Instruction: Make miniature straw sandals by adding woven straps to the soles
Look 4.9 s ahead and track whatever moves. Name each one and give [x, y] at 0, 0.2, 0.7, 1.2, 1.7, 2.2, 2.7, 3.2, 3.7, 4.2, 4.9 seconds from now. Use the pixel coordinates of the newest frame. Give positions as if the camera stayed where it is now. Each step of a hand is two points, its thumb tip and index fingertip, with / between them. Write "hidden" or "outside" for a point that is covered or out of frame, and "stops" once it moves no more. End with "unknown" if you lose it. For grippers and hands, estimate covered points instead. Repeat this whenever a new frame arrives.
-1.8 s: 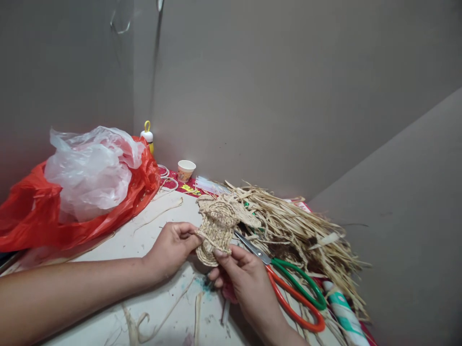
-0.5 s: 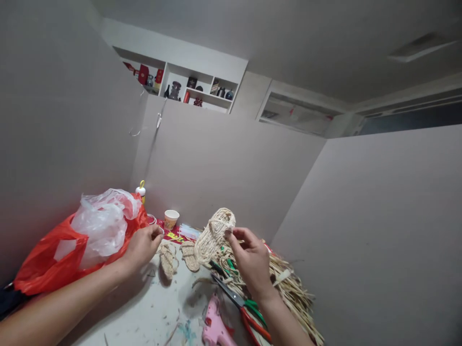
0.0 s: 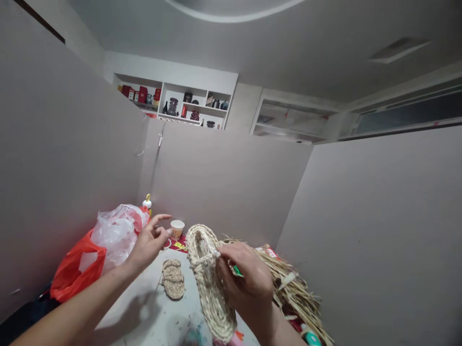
woven straw sandal with T-strap and pearl: [210, 281] [204, 269] [204, 230] [196, 225] [198, 228] [204, 234] [209, 237] stops
left hand: [173, 230]/[171, 220] [184, 234]/[203, 238] [196, 208]/[219, 215] [186, 203]/[210, 208] [189, 205]/[214, 214] [196, 210]/[221, 223] [202, 215]/[225, 231] [200, 214]/[226, 229] [201, 217]/[227, 234] [201, 214]/[224, 228] [203, 216]/[226, 234]
right hand: [222, 257]/[217, 256] [215, 250]/[211, 248] [228, 221]/[225, 212] [247, 211]/[245, 227] [248, 208]/[244, 229] [224, 217]/[222, 217] [226, 222]/[223, 217] [227, 218]/[222, 213] [229, 216]/[226, 222] [222, 220]/[218, 212] [222, 217]/[218, 205]

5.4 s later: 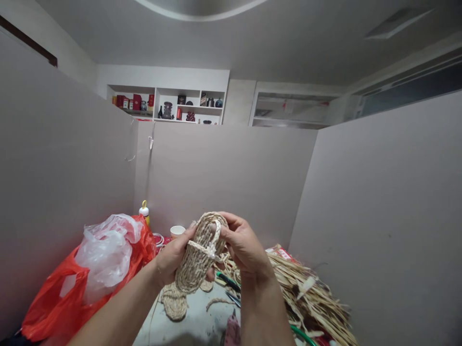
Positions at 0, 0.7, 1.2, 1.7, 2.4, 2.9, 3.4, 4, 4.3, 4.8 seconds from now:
woven straw sandal with T-strap and pearl: [201, 253] [191, 240] [187, 236] [185, 234] [185, 231] [182, 230] [185, 232] [188, 236] stops
left hand: [195, 224]/[223, 244] [182, 213]/[213, 229] [178, 212]/[207, 223] [174, 209]/[204, 220] [173, 212]/[197, 221] [174, 212]/[194, 219] [174, 212]/[201, 224] [177, 212]/[203, 224] [177, 212]/[204, 222] [174, 211]/[202, 217]
right hand: [213, 227]/[207, 219] [219, 217]/[215, 211] [232, 206]/[231, 224] [225, 210]/[224, 215] [211, 224]/[212, 219] [197, 233]/[198, 236] [218, 216]/[217, 226] [224, 214]/[220, 215] [221, 214]/[216, 213] [217, 218]/[215, 212]

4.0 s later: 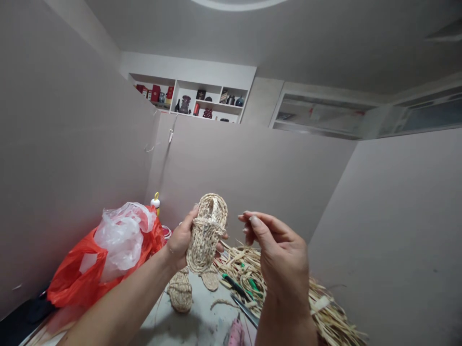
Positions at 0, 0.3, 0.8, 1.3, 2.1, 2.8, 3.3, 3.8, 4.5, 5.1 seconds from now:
woven straw sandal with T-strap and pearl: [206, 234] [206, 235] [204, 232] [206, 232] [216, 220] [214, 222] [222, 240] [232, 251] [231, 246] [217, 231]
left hand: [197, 207]/[223, 223] [197, 208]/[225, 221] [193, 206]/[223, 216] [195, 207]/[223, 221] [200, 207]/[221, 216] [209, 219]/[209, 228] [221, 233]/[218, 247] [222, 228]/[234, 238] [230, 238]/[230, 229] [217, 223]/[211, 222]
right hand: [253, 217]/[246, 217] [249, 217]/[242, 214] [243, 220]/[240, 214] [221, 227]/[222, 234] [224, 221]/[223, 222] [225, 231]/[223, 224] [238, 220]/[240, 204] [250, 221]/[253, 212] [246, 219]/[246, 209] [241, 220]/[241, 216]

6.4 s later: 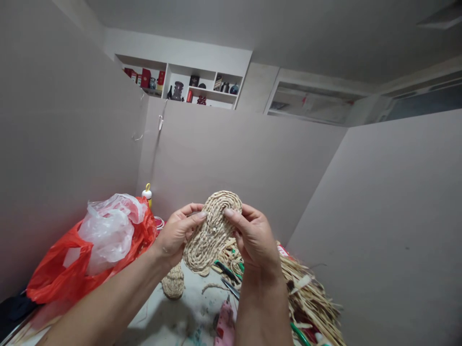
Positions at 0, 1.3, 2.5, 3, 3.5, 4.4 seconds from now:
woven straw sandal with T-strap and pearl: [212, 231] [234, 215] [215, 208] [223, 209] [212, 234] [210, 253]
left hand: [210, 215]/[207, 209] [220, 234]/[213, 235] [215, 228]/[219, 248] [198, 209]/[194, 213] [182, 231]/[179, 232] [183, 252]/[177, 250]
right hand: [225, 211]/[224, 210] [255, 202]/[254, 212] [217, 212]/[215, 207] [226, 210]/[225, 214] [214, 228]/[215, 226] [216, 219]/[218, 216]

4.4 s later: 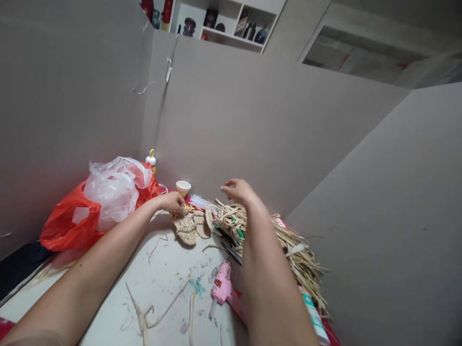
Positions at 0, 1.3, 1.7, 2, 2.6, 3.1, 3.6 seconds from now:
woven straw sandal with T-strap and pearl: [211, 218] [211, 218] [212, 219] [222, 212] [246, 238] [242, 239] [233, 224]
left hand: [187, 216]/[181, 215] [181, 181]/[178, 178] [219, 202]/[218, 198] [230, 208]/[229, 209] [253, 258]/[264, 257] [252, 271]/[258, 260] [234, 223]/[239, 220]

